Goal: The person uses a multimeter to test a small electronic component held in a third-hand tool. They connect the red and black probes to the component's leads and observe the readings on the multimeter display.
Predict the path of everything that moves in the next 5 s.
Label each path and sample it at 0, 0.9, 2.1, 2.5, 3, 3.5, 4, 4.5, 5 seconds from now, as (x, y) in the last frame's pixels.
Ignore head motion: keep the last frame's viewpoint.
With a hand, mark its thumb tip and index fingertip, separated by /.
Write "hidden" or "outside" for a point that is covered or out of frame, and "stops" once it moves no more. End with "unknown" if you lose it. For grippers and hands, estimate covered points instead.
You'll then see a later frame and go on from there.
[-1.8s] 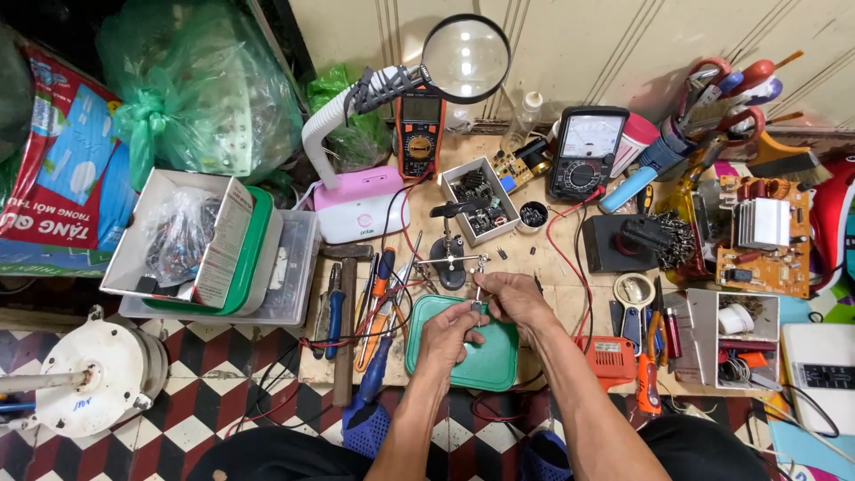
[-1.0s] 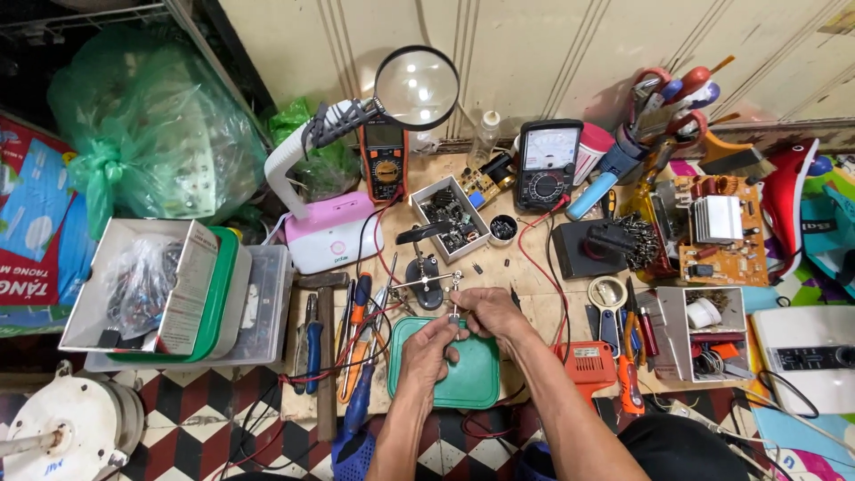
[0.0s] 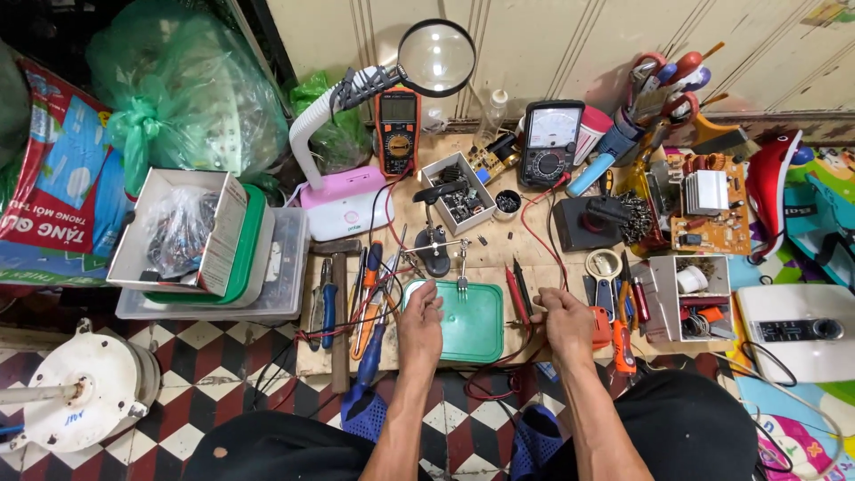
red multimeter probe: (516, 297) (509, 305) (465, 348) (470, 346) stops
black multimeter probe: (524, 290) (521, 312) (497, 302) (495, 303) (492, 308) stops
left hand: (430, 310)/(430, 282) (460, 316)/(458, 302) (463, 309)/(462, 305) stops
right hand: (549, 295)/(542, 290) (505, 325)/(515, 304) (497, 307)/(495, 300) (498, 303)/(489, 305) (496, 309)/(488, 309) (494, 316)/(491, 310) stops

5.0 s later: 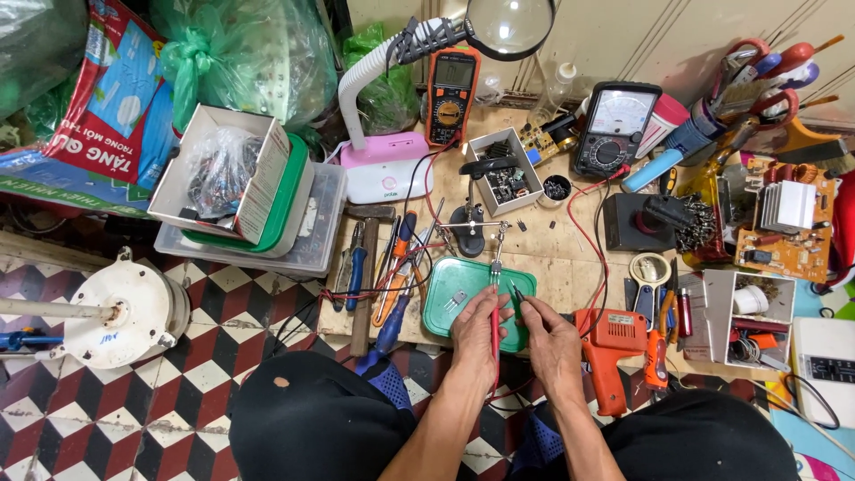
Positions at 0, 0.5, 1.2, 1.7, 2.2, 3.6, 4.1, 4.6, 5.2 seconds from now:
red multimeter probe: (496, 334) (505, 334) (485, 352) (511, 326) (452, 308) (451, 272) stops
black multimeter probe: (522, 299) (523, 297) (578, 342) (562, 320) (557, 312) (558, 295) (555, 286) stops
left hand: (496, 295)/(496, 287) (500, 294)/(500, 286) (480, 304)/(491, 291) (502, 332)/(502, 285) (483, 290)/(475, 286) (478, 267)/(479, 266) stops
right hand: (525, 306)/(522, 298) (525, 297)/(522, 293) (581, 296)/(568, 280) (520, 343)/(518, 337) (551, 311)/(561, 292) (539, 287)/(541, 284) (532, 277)/(535, 274) (531, 278)/(531, 277) (525, 280)/(528, 277)

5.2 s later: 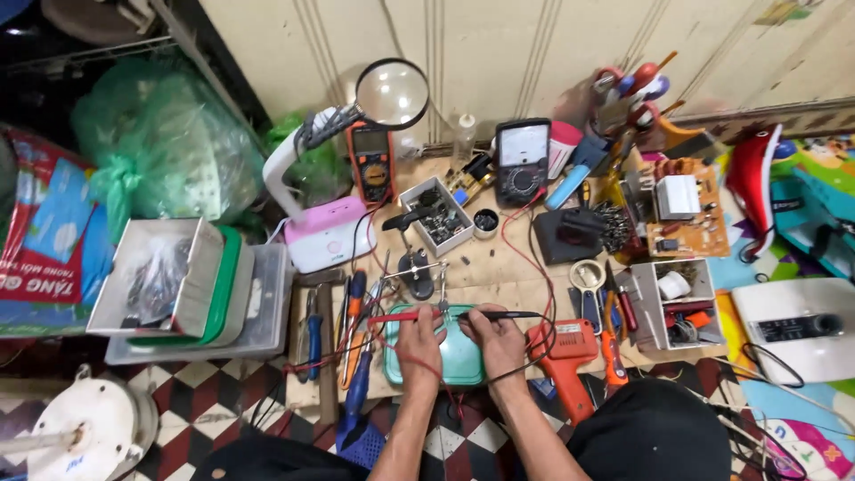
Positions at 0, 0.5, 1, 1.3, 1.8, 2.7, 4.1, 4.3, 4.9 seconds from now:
red multimeter probe: (402, 317) (405, 315) (404, 315) (404, 315) (403, 317) (402, 317) (392, 331) stops

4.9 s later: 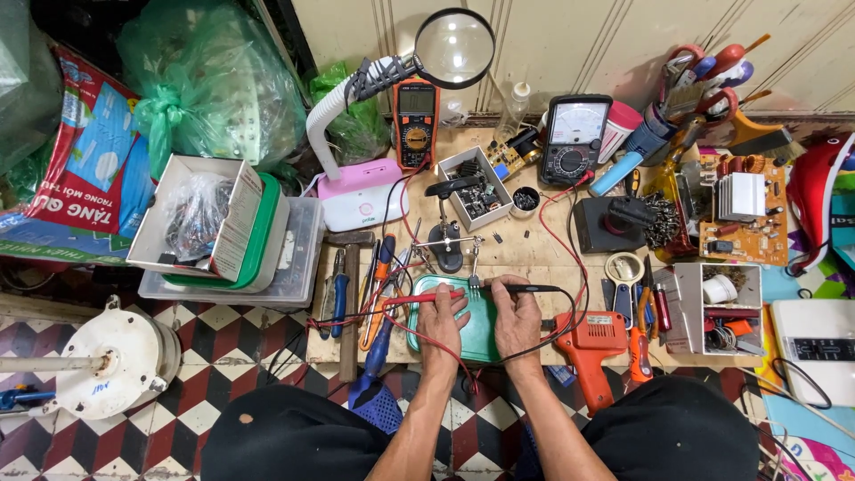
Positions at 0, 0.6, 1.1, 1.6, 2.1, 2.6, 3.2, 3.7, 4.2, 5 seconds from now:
red multimeter probe: (419, 298) (422, 296) (424, 296) (428, 294) (428, 293) (429, 294) (432, 292) (437, 289) (438, 288) (430, 292)
left hand: (441, 286)/(451, 288) (445, 287)/(455, 289) (447, 287)/(455, 289) (451, 288)/(458, 289) (450, 286)/(458, 288) (452, 284)/(464, 289) (456, 284)/(463, 287) (462, 283)/(467, 286) (464, 283)/(469, 284) (452, 286)/(459, 289)

